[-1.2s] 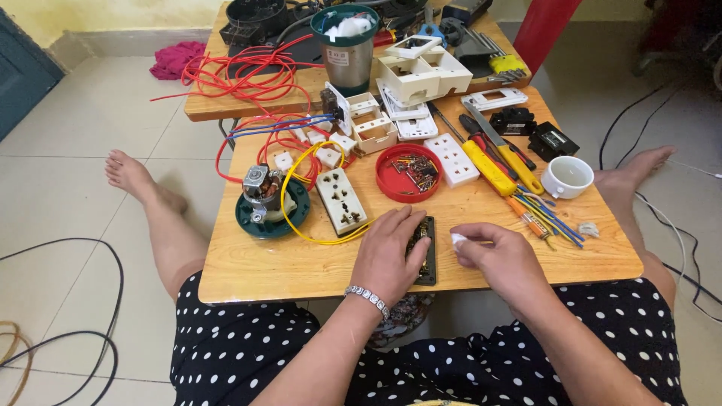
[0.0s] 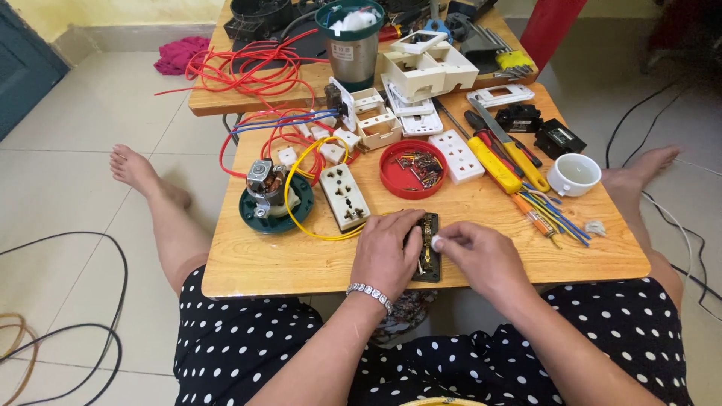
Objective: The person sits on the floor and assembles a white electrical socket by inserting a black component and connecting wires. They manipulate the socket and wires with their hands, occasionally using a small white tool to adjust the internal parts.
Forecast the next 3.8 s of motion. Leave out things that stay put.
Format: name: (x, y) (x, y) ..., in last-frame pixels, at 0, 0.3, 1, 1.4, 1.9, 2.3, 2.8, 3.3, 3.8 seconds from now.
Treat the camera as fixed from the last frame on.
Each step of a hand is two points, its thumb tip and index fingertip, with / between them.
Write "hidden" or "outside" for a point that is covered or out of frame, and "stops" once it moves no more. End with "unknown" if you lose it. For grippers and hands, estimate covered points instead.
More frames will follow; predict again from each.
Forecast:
small white cotton wad: (437, 242) (439, 218) (436, 233) (447, 257) (449, 239) (434, 221) (431, 235) (428, 194) (425, 264)
left hand: (417, 229)/(423, 213) (417, 231)/(425, 214) (416, 232)/(424, 215) (420, 224)/(422, 211) (436, 232)/(413, 215) (417, 224)/(416, 211) stops
right hand: (439, 242)/(441, 237) (441, 222)/(440, 217) (440, 238)/(441, 234) (454, 264)/(451, 258) (452, 241)/(451, 238) (433, 226)/(434, 219) (430, 246)/(429, 239) (428, 199)/(426, 194) (432, 274)/(430, 271)

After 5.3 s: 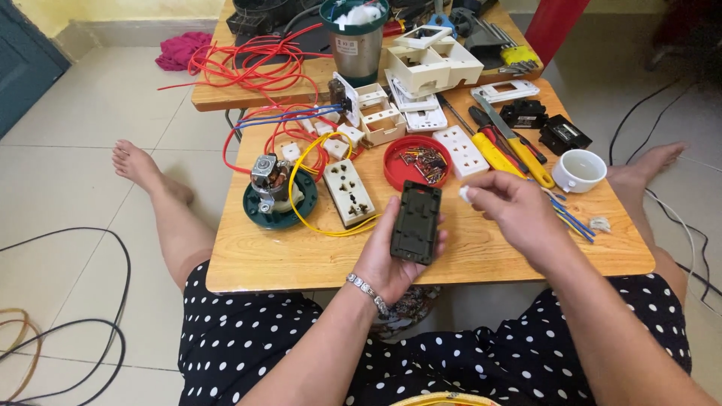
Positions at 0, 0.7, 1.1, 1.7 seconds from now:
small white cotton wad: (466, 193) (434, 200) (431, 193) (419, 196)
left hand: (391, 196)/(427, 205) (404, 199)/(420, 194) (407, 200)/(422, 196) (405, 205)/(424, 210)
right hand: (470, 196)/(465, 186) (439, 207)/(437, 201) (435, 195)/(436, 191) (424, 201)/(422, 194)

